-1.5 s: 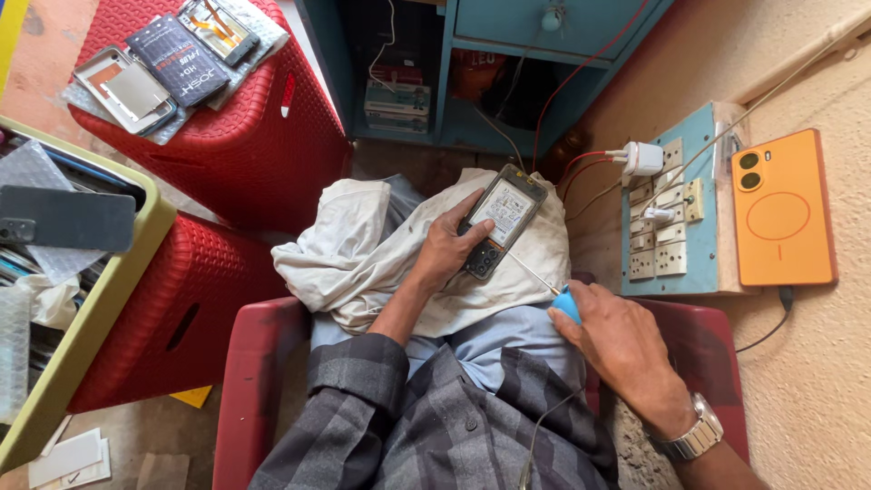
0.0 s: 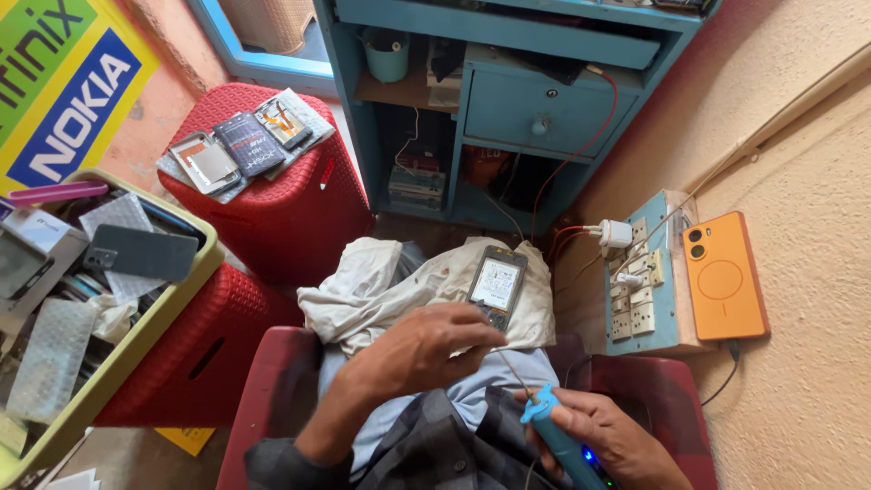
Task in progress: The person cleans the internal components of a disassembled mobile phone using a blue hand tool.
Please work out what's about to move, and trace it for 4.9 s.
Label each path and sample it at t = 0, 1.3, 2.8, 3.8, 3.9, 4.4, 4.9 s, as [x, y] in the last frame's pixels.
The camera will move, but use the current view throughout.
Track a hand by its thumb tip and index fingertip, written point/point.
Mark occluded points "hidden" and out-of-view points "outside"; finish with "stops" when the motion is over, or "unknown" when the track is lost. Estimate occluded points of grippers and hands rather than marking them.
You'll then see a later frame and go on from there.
disassembled black smartphone: [495, 289] [500, 303] [464, 307] stops
blue rotary tool with metal rod: [561, 438] [592, 393] [512, 320] [495, 318] [493, 316] [486, 316] [486, 315]
left hand: [486, 355]/[501, 342] [484, 315]/[488, 303] [451, 291]/[456, 290] [455, 291]/[455, 279] [456, 293]/[456, 279] stops
right hand: [552, 408]/[518, 403] [594, 352]/[575, 336] [493, 320]/[504, 298] [479, 320]/[492, 295] [476, 320]/[491, 293] stops

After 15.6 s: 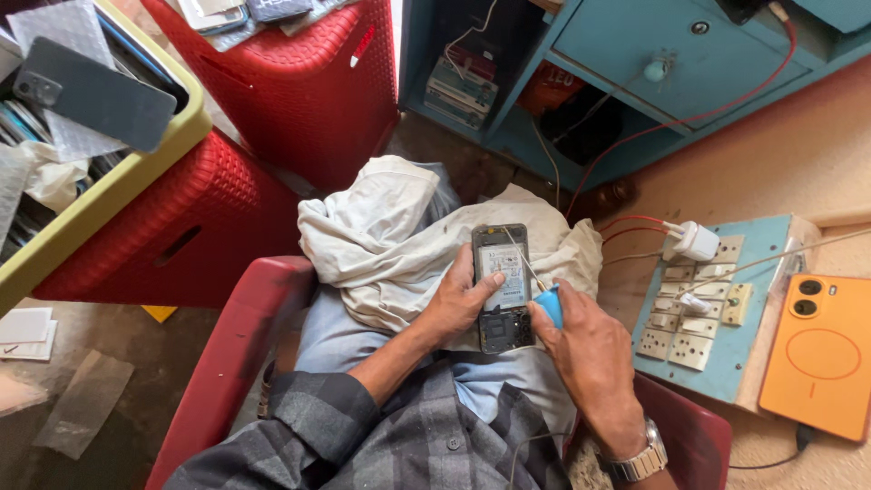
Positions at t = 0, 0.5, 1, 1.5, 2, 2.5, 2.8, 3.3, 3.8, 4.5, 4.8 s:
blue rotary tool with metal rod: [550, 308] [544, 310] [544, 313] [536, 315] [535, 317] [533, 315] [533, 314] [529, 311] [528, 310] [538, 308] [559, 309]
right hand: [529, 306]/[559, 278] [525, 309]/[554, 283] [524, 311]/[555, 287] [519, 311]/[547, 287] [516, 311]/[546, 288] [516, 310]/[545, 288] [514, 311]/[543, 286] [509, 309]/[537, 285] [508, 310]/[536, 281] [520, 313]/[540, 279] [540, 314]/[562, 278]

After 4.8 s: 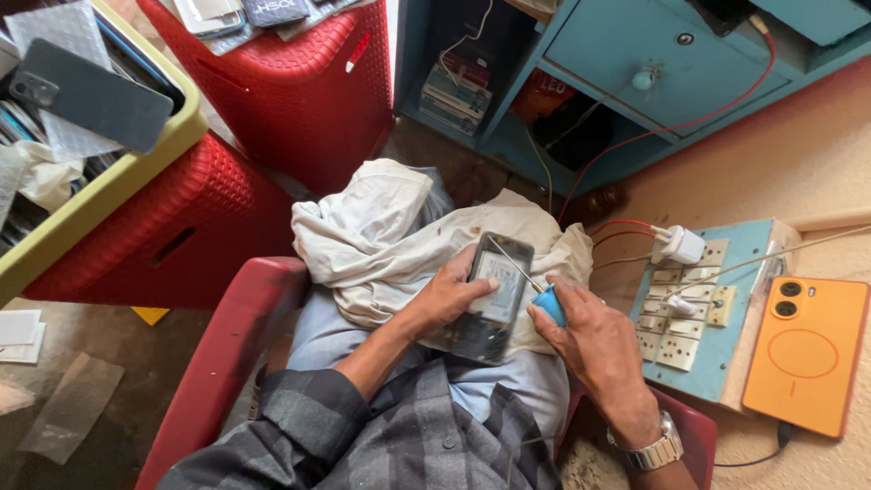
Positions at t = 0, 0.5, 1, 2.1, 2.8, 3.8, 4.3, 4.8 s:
disassembled black smartphone: [491, 298] [484, 314] [482, 314] [479, 318] [478, 318] [485, 318] [494, 312] [492, 312]
blue rotary tool with metal rod: [550, 306] [569, 329] [559, 327] [555, 337] [553, 335] [559, 342] [539, 332] [536, 328]
left hand: [496, 284]/[501, 255] [495, 304]/[505, 268] [495, 303]/[505, 263] [496, 306]/[507, 265] [496, 307]/[507, 266] [499, 301]/[497, 263] [500, 292]/[491, 258] [499, 292]/[490, 259]
right hand: [531, 311]/[552, 276] [550, 332]/[569, 300] [541, 332]/[561, 300] [537, 339]/[558, 310] [536, 336]/[562, 309] [541, 337]/[560, 314] [524, 329]/[545, 307] [519, 330]/[544, 309]

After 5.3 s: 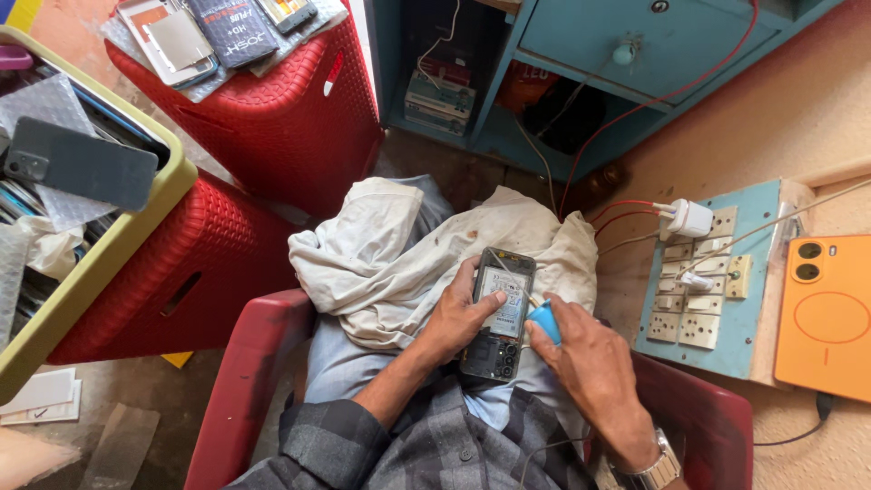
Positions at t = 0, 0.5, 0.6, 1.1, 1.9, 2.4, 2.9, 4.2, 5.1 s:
left hand: [501, 296]/[490, 261] [505, 298]/[498, 256] [503, 298]/[498, 256] [503, 302]/[504, 263] stops

